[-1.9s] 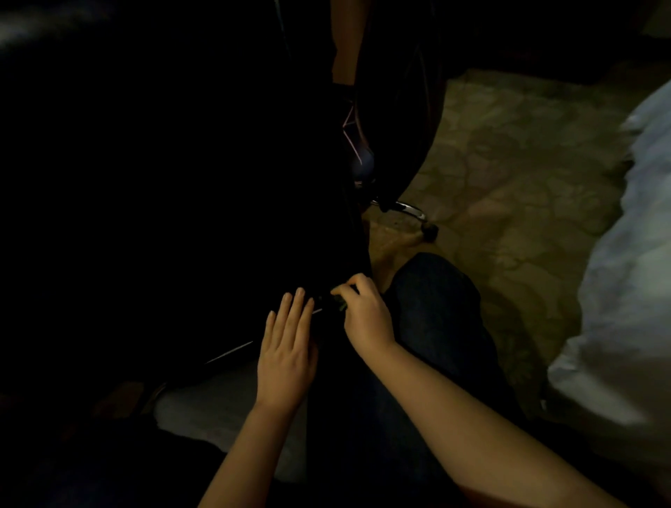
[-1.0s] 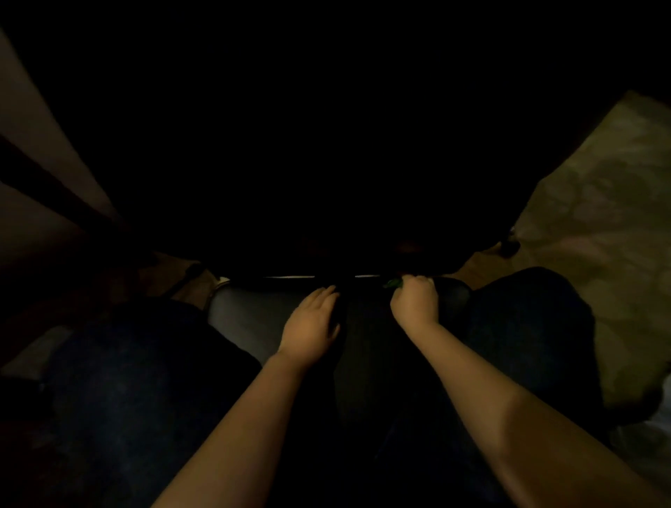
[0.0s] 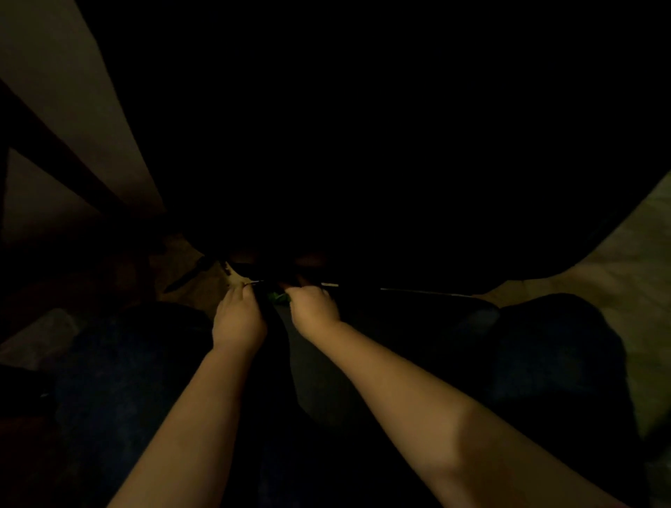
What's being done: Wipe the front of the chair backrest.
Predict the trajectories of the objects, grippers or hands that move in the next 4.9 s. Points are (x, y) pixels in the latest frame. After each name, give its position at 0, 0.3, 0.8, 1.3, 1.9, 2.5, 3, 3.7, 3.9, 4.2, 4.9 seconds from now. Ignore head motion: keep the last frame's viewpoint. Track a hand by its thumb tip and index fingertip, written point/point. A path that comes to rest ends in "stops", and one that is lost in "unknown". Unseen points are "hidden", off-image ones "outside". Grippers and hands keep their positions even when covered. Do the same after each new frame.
small green rag: (281, 297) (336, 300) (471, 303) (522, 311) outside outside outside outside outside outside hidden
black leather office chair: (367, 183) (367, 183) (367, 183) (367, 183) (367, 183) (367, 183) (368, 144) (391, 158) (442, 151) (524, 156) (644, 182)
left hand: (254, 307)/(245, 282) (293, 312)/(292, 291) (373, 323)/(376, 290) (406, 313)/(421, 284) (522, 169)/(540, 124) outside outside outside outside outside outside
right hand: (289, 296)/(286, 286) (353, 307)/(344, 288) (481, 312)/(477, 303) (518, 320)/(527, 298) outside outside outside outside outside outside unknown

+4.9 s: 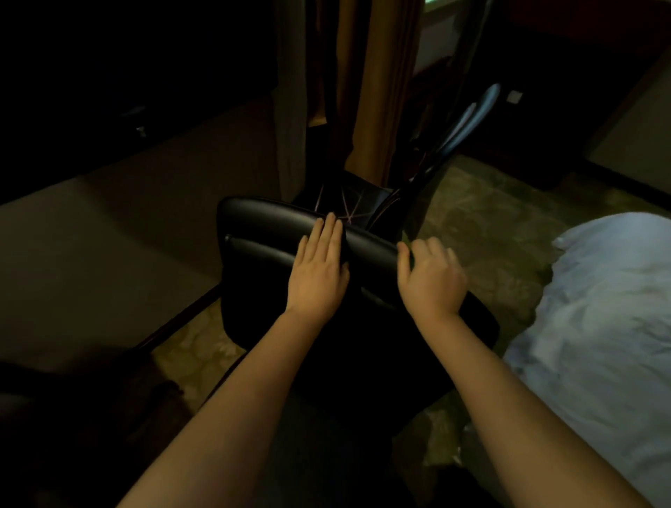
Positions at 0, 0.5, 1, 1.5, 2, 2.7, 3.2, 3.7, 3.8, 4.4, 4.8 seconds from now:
small green rag: (407, 244) (472, 346) outside outside outside outside (334, 465) (261, 310) (264, 307) (262, 224) (269, 223)
black leather office chair: (341, 346) (351, 424) outside outside outside outside (270, 484) (241, 364) (237, 357) (234, 317) (241, 318)
left hand: (344, 264)/(334, 221) (354, 328)/(339, 279) outside/(410, 438) outside/(309, 498) outside outside outside (105, 378)/(96, 426) (113, 370)/(108, 409) (150, 270)/(148, 302) (189, 282)/(179, 290)
right hand: (406, 244)/(415, 257) (463, 296)/(469, 305) outside outside/(462, 502) outside outside (343, 451)/(349, 445) (265, 302)/(274, 304) (267, 299)/(274, 299) (266, 220)/(270, 222) (262, 218)/(265, 213)

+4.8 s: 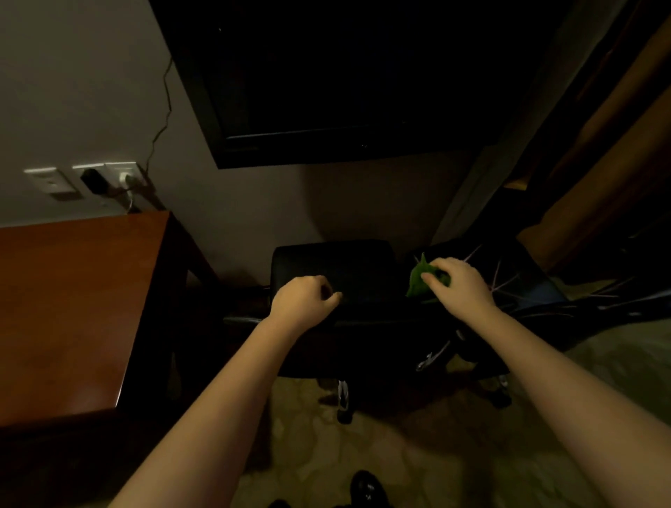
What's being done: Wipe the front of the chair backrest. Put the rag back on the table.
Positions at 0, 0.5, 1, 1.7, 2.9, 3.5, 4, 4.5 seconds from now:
small green rag: (424, 278) (375, 249) (294, 249) (23, 281) outside (20, 336) (34, 334) (58, 358)
left hand: (341, 292)/(330, 291) (386, 239)/(378, 188) (264, 182)/(265, 178) outside outside outside outside (5, 391)/(23, 381)
right hand: (421, 272)/(425, 267) (392, 223)/(391, 213) (298, 207)/(297, 203) (96, 238)/(97, 234) outside (56, 357)/(59, 358) (78, 327)/(91, 316) (85, 394)/(78, 378)

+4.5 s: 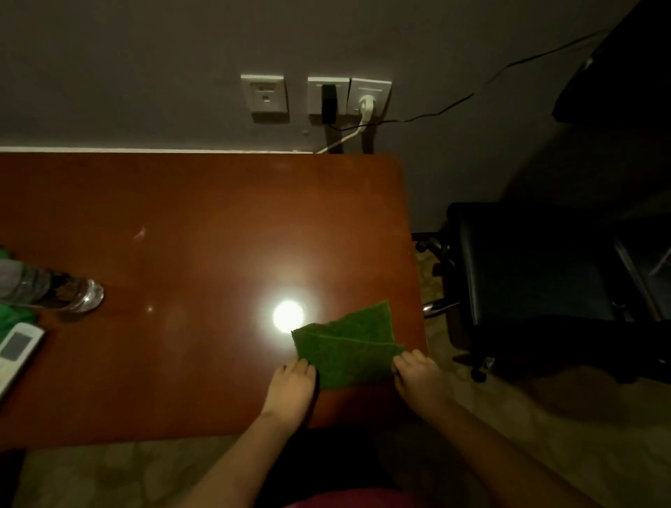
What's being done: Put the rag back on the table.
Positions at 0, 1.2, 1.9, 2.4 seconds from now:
small green rag: (349, 349) (361, 318) (367, 322) (357, 360)
left hand: (307, 384)/(310, 369) (342, 309)/(332, 311) (358, 351)/(365, 319) (347, 386)/(357, 353)
right hand: (405, 399)/(402, 384) (389, 343)/(377, 318) (395, 349)/(380, 313) (389, 399)/(371, 354)

